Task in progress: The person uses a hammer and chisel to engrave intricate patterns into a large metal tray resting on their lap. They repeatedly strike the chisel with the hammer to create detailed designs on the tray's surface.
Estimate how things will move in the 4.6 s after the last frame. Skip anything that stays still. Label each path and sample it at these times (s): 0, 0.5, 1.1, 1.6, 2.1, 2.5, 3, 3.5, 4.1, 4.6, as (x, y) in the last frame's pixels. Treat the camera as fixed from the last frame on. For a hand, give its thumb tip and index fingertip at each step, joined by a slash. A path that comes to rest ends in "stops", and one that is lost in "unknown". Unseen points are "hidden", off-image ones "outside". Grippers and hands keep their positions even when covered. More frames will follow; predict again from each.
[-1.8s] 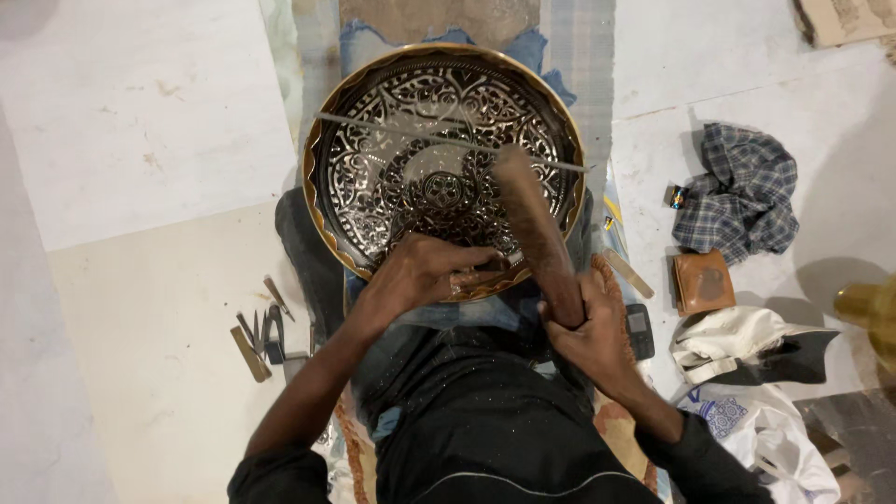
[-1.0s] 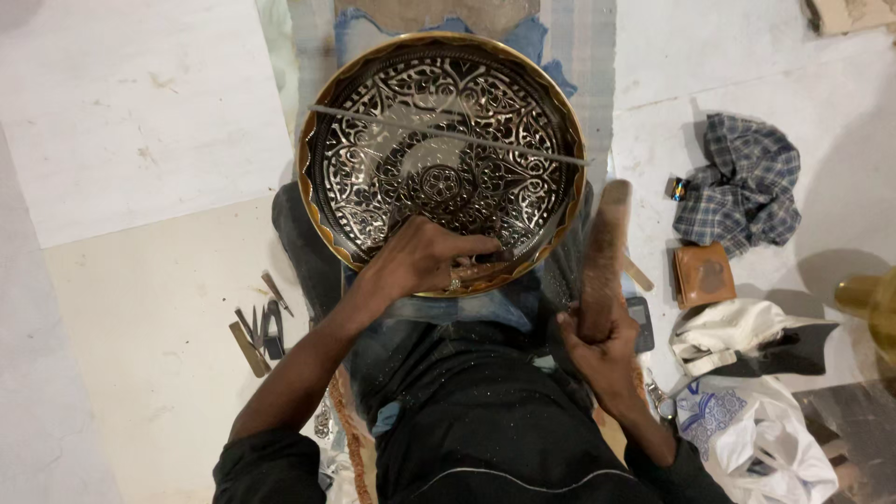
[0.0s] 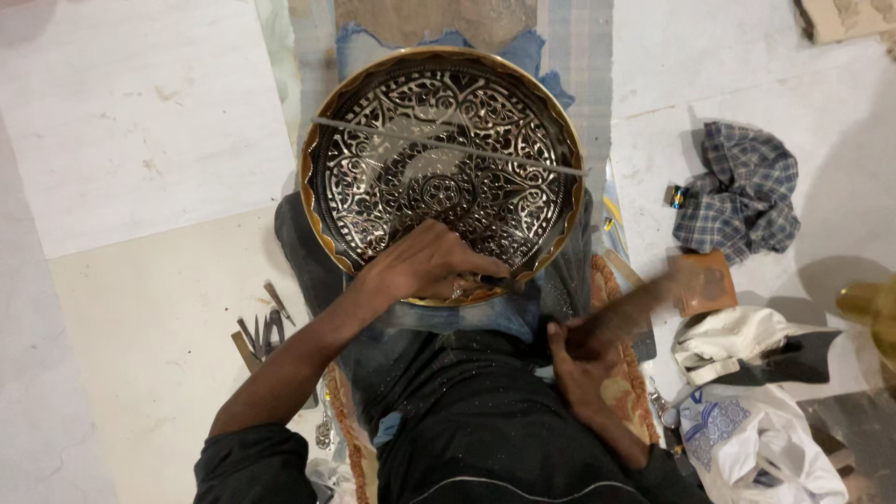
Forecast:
wooden mallet stick: (630, 311) (556, 272) (456, 193) (434, 190) (444, 185) (443, 193) (445, 193) (453, 200) (424, 193) (431, 218)
small metal chisel: (504, 283) (457, 243) (451, 249) (452, 251) (454, 251) (456, 251) (460, 252) (450, 248) stops
left hand: (464, 278)/(511, 271) (448, 263)/(460, 231) (432, 268)/(453, 245) (435, 276)/(451, 247) (436, 283)/(445, 255) (432, 283)/(449, 242) (438, 288)/(452, 245) (428, 268)/(448, 234) (427, 264)/(447, 243) (432, 273)/(449, 243)
right hand: (560, 300)/(572, 304) (537, 336)/(555, 316) (538, 293)/(528, 241) (545, 281)/(544, 239) (546, 276)/(552, 241) (549, 280)/(550, 246) (550, 274)/(548, 252) (530, 300)/(522, 263) (534, 269)/(523, 226) (545, 287)/(541, 246)

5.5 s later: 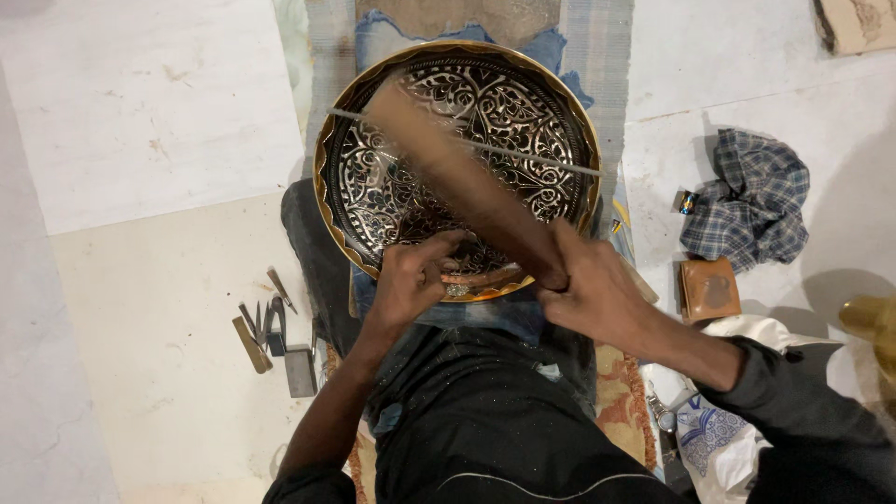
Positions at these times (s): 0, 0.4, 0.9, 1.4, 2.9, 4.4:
wooden mallet stick: (469, 185) (478, 185) (515, 175) (540, 180) (443, 208) (445, 191)
right hand: (551, 287)/(559, 246) (558, 284)/(563, 250) (552, 288)/(562, 249) (547, 284)/(555, 242) (548, 286)/(543, 250) (543, 273)/(540, 240)

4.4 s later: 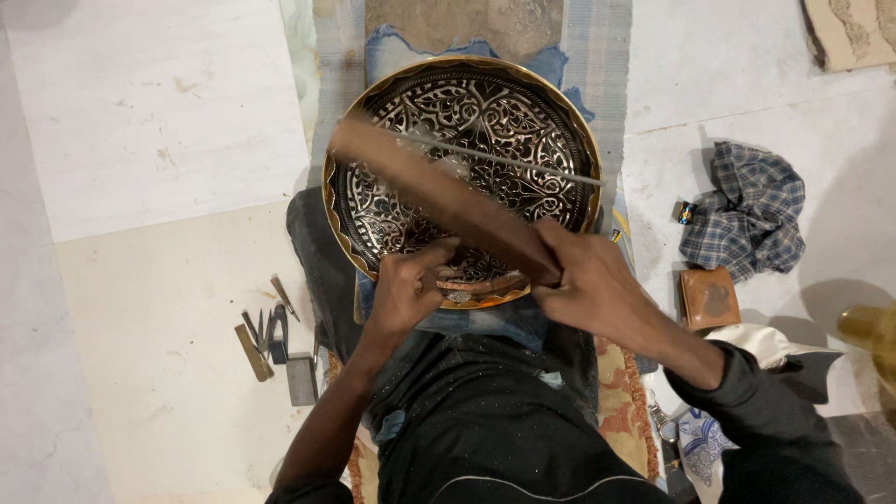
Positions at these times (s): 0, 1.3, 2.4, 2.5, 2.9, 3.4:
wooden mallet stick: (448, 200) (516, 205) (468, 211) (467, 209) (461, 228) (463, 222)
small metal chisel: (456, 249) (472, 251) (473, 256) (476, 255) (468, 262) (468, 260)
round engraved metal tray: (462, 182) (479, 184) (487, 182) stops
left hand: (435, 288)/(449, 248) (449, 265)/(470, 237) (457, 270)/(472, 239) (455, 266)/(473, 240) (461, 275)/(474, 243) (454, 264)/(473, 240)
right hand: (545, 281)/(541, 248) (525, 302)/(539, 272) (573, 287)/(569, 249) (575, 289)/(576, 245) (576, 291)/(575, 248) (573, 299)/(577, 251)

